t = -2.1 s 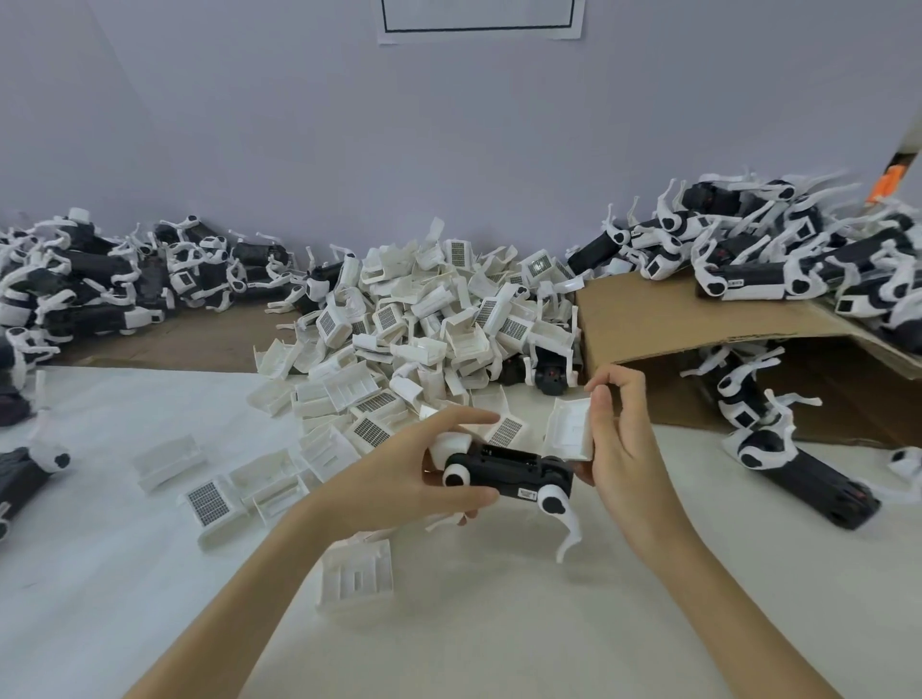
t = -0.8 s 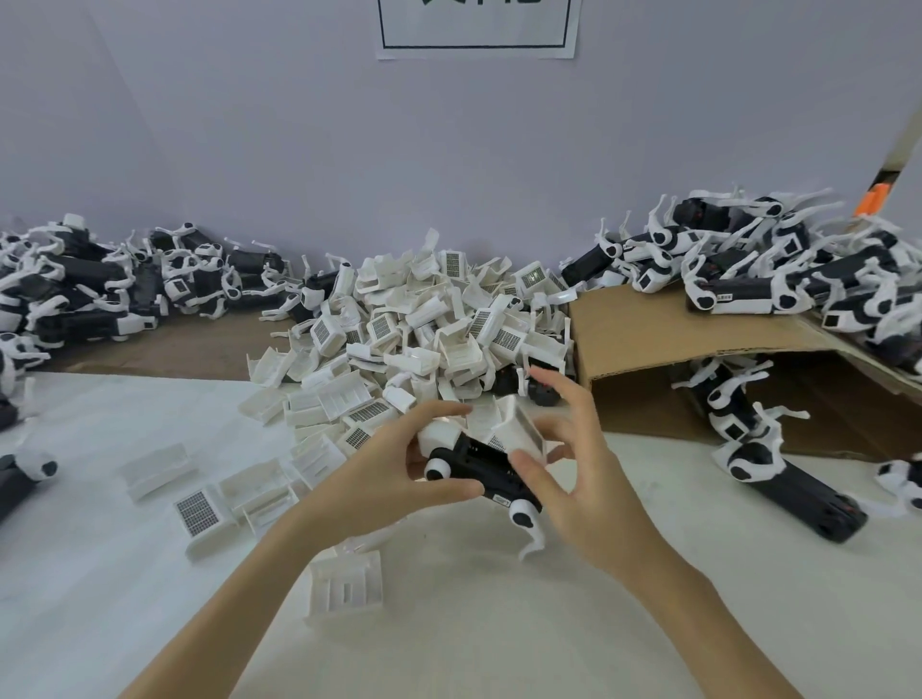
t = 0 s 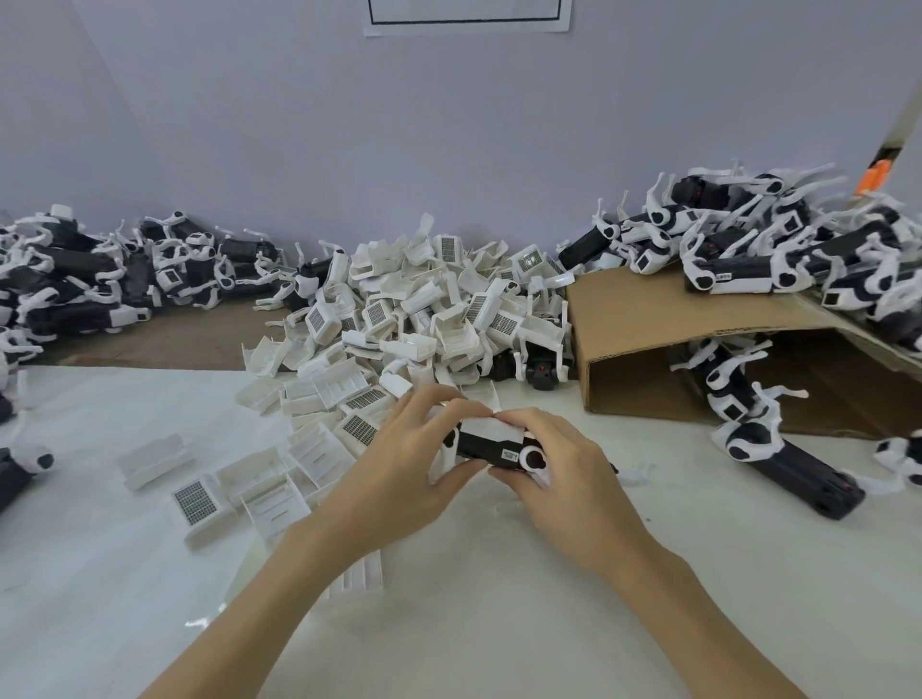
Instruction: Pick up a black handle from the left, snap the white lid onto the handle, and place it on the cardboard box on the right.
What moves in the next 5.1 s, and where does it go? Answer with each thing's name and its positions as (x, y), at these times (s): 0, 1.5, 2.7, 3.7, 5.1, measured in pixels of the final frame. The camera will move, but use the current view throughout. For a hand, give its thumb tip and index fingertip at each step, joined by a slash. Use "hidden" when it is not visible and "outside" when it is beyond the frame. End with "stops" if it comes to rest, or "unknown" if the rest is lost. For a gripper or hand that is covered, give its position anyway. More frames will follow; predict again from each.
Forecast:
black handle with white legs: (490, 448) (482, 431) (481, 434) (788, 141) hidden
white vented lid: (491, 429) (476, 450) (495, 430) hidden hidden
black handle with white legs: (12, 474) (12, 474) (12, 474) hidden (270, 357)
left hand: (486, 458)/(488, 412) (475, 441)/(478, 394) (482, 421)/(461, 422) (396, 372)/(410, 390) (296, 342)/(290, 328)
right hand: (492, 471)/(495, 417) (491, 459)/(485, 417) (484, 469)/(490, 397) (733, 252)/(652, 266) (511, 399)/(470, 407)

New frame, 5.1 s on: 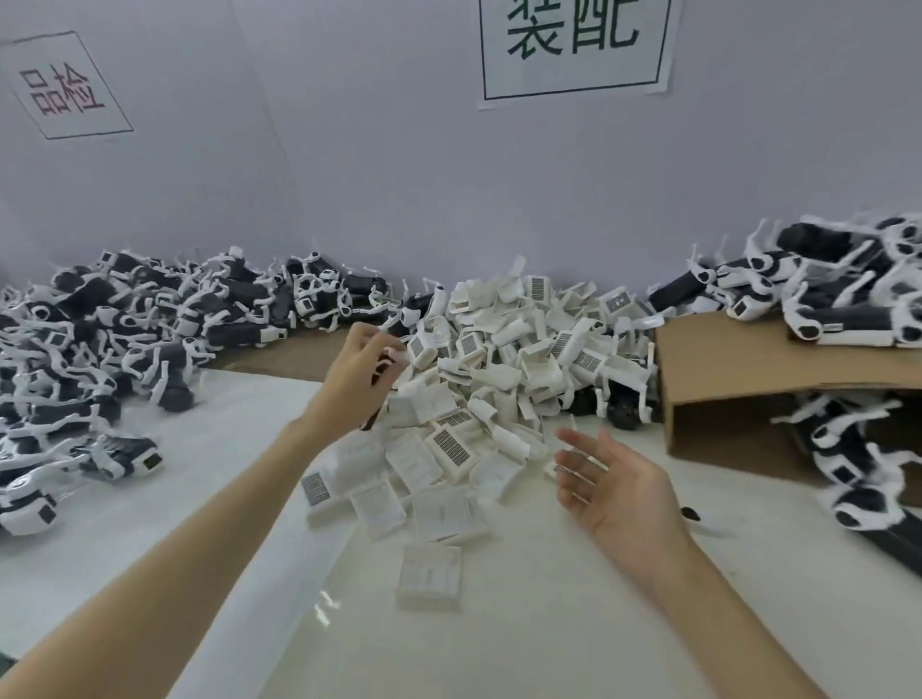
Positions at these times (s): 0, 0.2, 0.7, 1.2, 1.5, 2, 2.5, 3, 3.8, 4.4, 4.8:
black handle with white legs: (383, 375) (511, 394) (553, 449) (575, 417) (566, 411) (580, 436) (574, 419) (594, 457) (584, 433) (562, 436) (548, 435)
left hand: (402, 364)/(398, 352) (539, 406)/(527, 345) (572, 467)/(545, 389) (542, 421)/(536, 405) (520, 443)/(527, 393) (511, 458)/(546, 391) (536, 418)/(549, 401) (610, 513)/(613, 422) (589, 447)/(590, 386) (557, 418)/(547, 402) (552, 481)/(549, 395)
right hand: (590, 431)/(550, 435) (601, 424)/(573, 414) (559, 454)/(582, 422) (619, 415)/(589, 418) (601, 427)/(594, 385) (618, 432)/(596, 422) (595, 430)/(608, 387) (602, 425)/(576, 436) (561, 478)/(560, 436) (563, 462)/(587, 415) (557, 480)/(590, 391)

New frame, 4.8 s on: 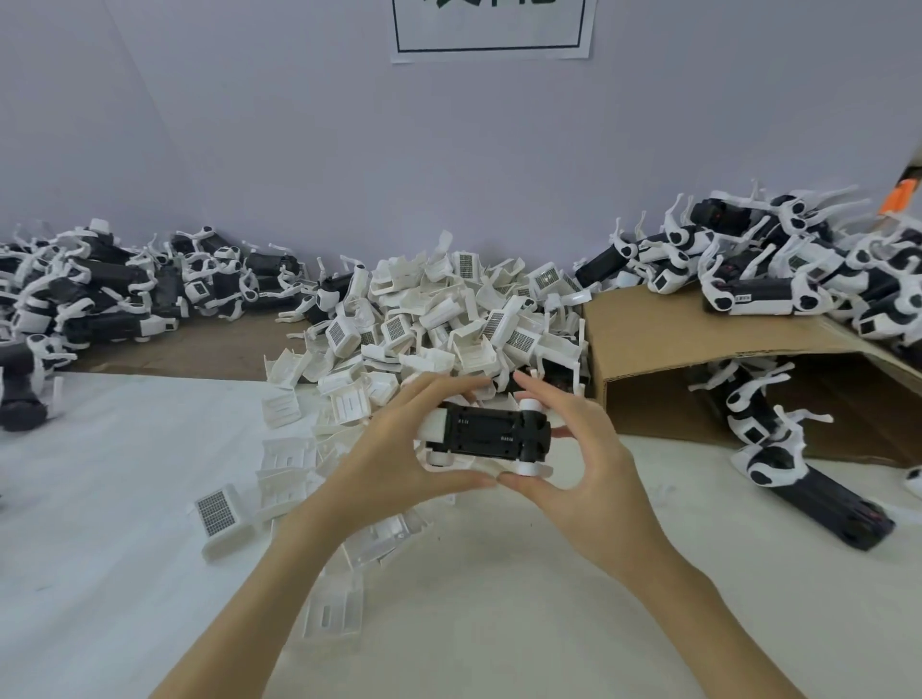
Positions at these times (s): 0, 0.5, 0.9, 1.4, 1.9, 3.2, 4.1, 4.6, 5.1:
black handle with white legs: (488, 432) (438, 389) (441, 391) (500, 472) (499, 472) (511, 454) (531, 438) (515, 437) (503, 440)
white vented lid: hidden (517, 466) (552, 442) (544, 436) (530, 415) (511, 434) (534, 436) (517, 446) (500, 432)
left hand: (493, 476)/(485, 382) (442, 369)/(409, 357) (422, 349)/(413, 362) (492, 406)/(488, 422) (454, 384)/(487, 413) (502, 461)/(502, 423) (525, 478)/(525, 419) (513, 454)/(510, 394) (483, 393)/(481, 384)
right hand: (498, 474)/(528, 375) (510, 482)/(496, 444) (531, 431)/(543, 435) (552, 415)/(529, 415) (539, 426)/(529, 414) (507, 475)/(525, 431) (533, 450)/(524, 432) (511, 469)/(522, 425) (503, 467)/(520, 408)

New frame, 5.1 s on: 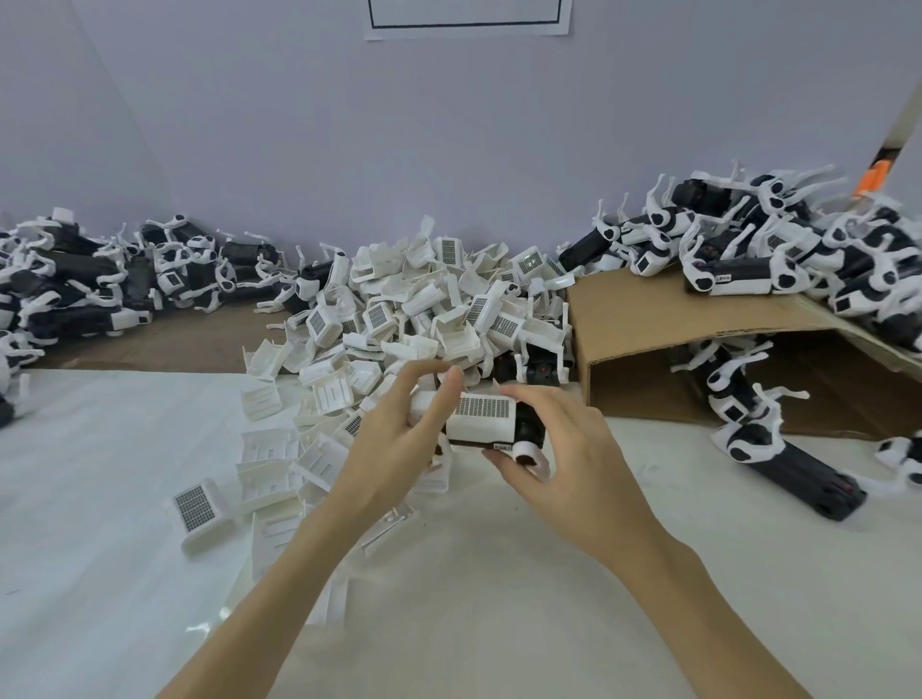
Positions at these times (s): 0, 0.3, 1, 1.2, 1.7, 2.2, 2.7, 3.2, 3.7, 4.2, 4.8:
black handle with white legs: (487, 425) (498, 427) (506, 420) (504, 425) (684, 195) hidden hidden hidden hidden hidden hidden
white vented lid: (483, 417) (498, 414) (514, 405) (513, 412) hidden hidden hidden hidden hidden hidden hidden
black handle with white legs: hidden hidden hidden hidden hidden outside outside (125, 340) (411, 325) (470, 383) (456, 391)
left hand: (465, 378)/(463, 369) (486, 443)/(489, 402) (507, 436)/(491, 369) (490, 423)/(485, 373) (441, 369)/(439, 340) (416, 374)/(417, 368) (67, 371)/outside (169, 371)/(169, 375) (433, 402)/(451, 390) (453, 406)/(459, 374) (452, 439)/(438, 350)
right hand: (487, 452)/(503, 392) (506, 442)/(516, 407) (499, 443)/(517, 408) (493, 445)/(498, 409) (721, 229)/(634, 261) (502, 374)/(462, 377) (463, 348)/(423, 345) (453, 352)/(411, 353) (504, 360)/(477, 367) (507, 403)/(503, 386) (499, 435)/(494, 375)

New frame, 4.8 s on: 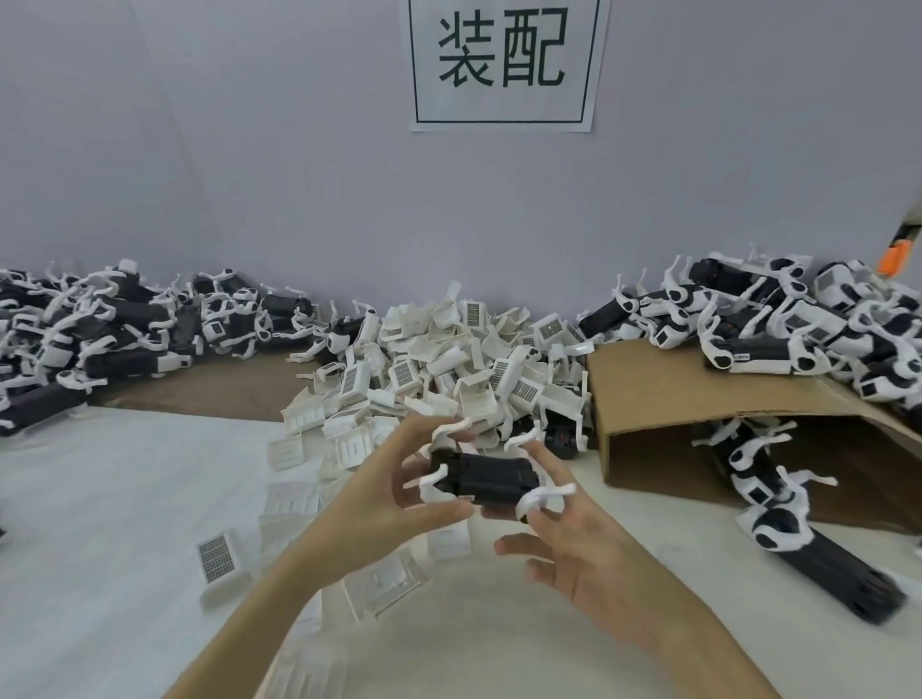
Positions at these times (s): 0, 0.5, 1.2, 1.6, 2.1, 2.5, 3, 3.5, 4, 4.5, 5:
black handle with white legs: (487, 478) (505, 489) (489, 471) (544, 501) (516, 513) (520, 510) (522, 504) (501, 518) (484, 508) (484, 510) (476, 505)
left hand: (471, 506)/(461, 416) (490, 518)/(483, 426) (504, 499)/(475, 425) (532, 541)/(511, 440) (518, 513)/(511, 467) (532, 537)/(524, 460) (494, 481)/(517, 454) (508, 518)/(491, 450) (469, 514)/(472, 445) (452, 451)/(466, 469) (482, 468)/(491, 443)
right hand: (518, 508)/(515, 444) (551, 478)/(534, 455) (525, 479)/(561, 434) (497, 523)/(495, 504) (497, 536)/(506, 522) (500, 542)/(502, 469) (513, 529)/(505, 484) (516, 531)/(525, 485) (498, 527)/(524, 447) (530, 474)/(518, 549) (512, 508)/(491, 476)

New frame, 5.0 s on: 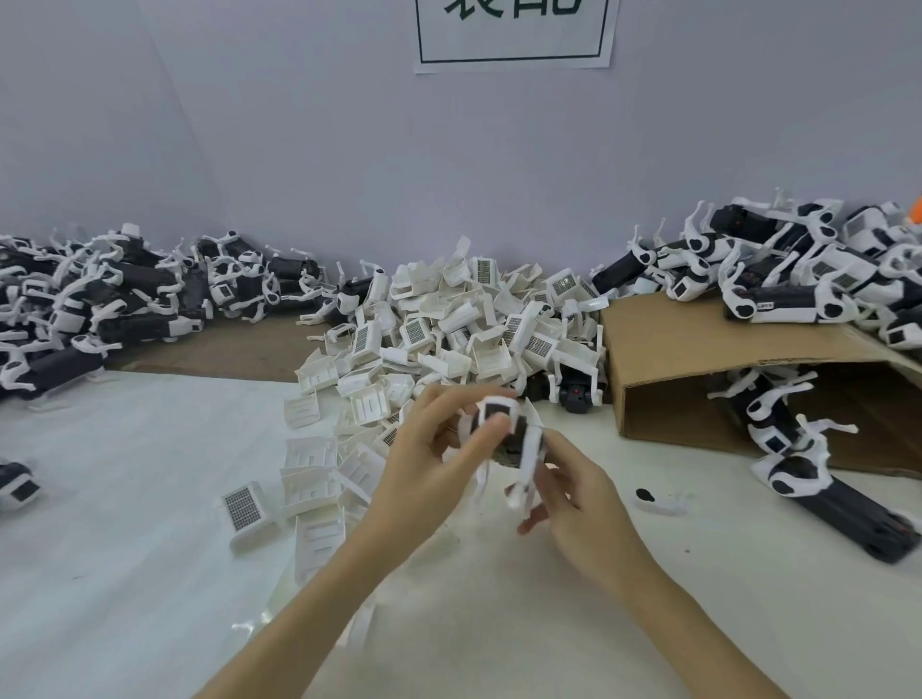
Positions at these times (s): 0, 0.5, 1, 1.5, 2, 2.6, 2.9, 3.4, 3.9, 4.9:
black handle with white legs: (507, 437) (437, 399) (448, 410) (444, 410) (453, 409) (504, 447) (506, 450) (512, 463) (523, 451) (516, 445)
white vented lid: hidden hidden (535, 455) (532, 460) (561, 428) (533, 436) (541, 433) (519, 445) (522, 433) (522, 457)
left hand: (501, 416)/(510, 392) (441, 389)/(413, 386) (449, 397)/(417, 386) (451, 400)/(425, 392) (460, 406)/(435, 392) (492, 413)/(485, 423) (493, 414)/(486, 429) (501, 416)/(493, 384) (506, 458)/(510, 413) (512, 461)/(501, 423)
right hand: (529, 458)/(508, 426) (532, 443)/(532, 401) (522, 465)/(523, 450) (524, 467)/(517, 430) (553, 440)/(552, 413) (524, 438)/(523, 422) (533, 429)/(528, 420) (502, 482)/(511, 423) (516, 470)/(540, 428) (516, 471)/(524, 422)

